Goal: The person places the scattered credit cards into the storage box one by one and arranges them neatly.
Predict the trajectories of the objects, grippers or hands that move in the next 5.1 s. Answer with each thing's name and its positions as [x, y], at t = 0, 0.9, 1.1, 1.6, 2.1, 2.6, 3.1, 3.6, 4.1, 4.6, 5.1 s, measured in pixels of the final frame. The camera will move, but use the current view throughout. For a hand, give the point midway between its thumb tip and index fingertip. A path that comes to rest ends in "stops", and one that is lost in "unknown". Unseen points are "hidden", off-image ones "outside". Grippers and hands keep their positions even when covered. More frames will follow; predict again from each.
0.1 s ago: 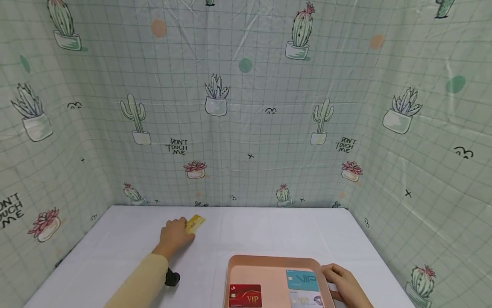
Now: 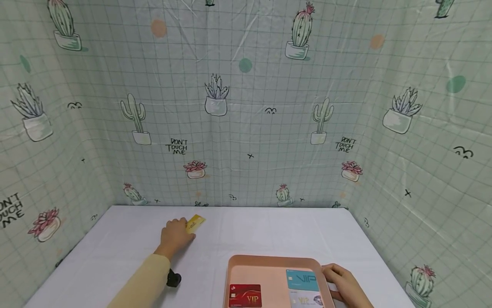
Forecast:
yellow credit card: [194, 223] [195, 224] [197, 226] [198, 233] [203, 232] [218, 233] [241, 252] [247, 260] [247, 264] [245, 265] [247, 271]
left hand: [192, 228] [193, 228] [192, 231] [195, 239] [200, 237] [216, 237] [235, 253] [242, 261] [241, 266] [240, 268] [242, 274]

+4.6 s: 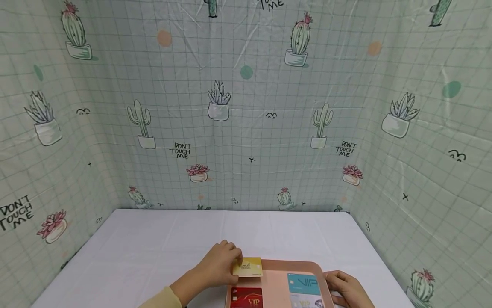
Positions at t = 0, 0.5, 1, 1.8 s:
yellow credit card: [247, 267] [249, 273] [248, 279] [249, 280]
left hand: [241, 270] [243, 276] [243, 281] [240, 282]

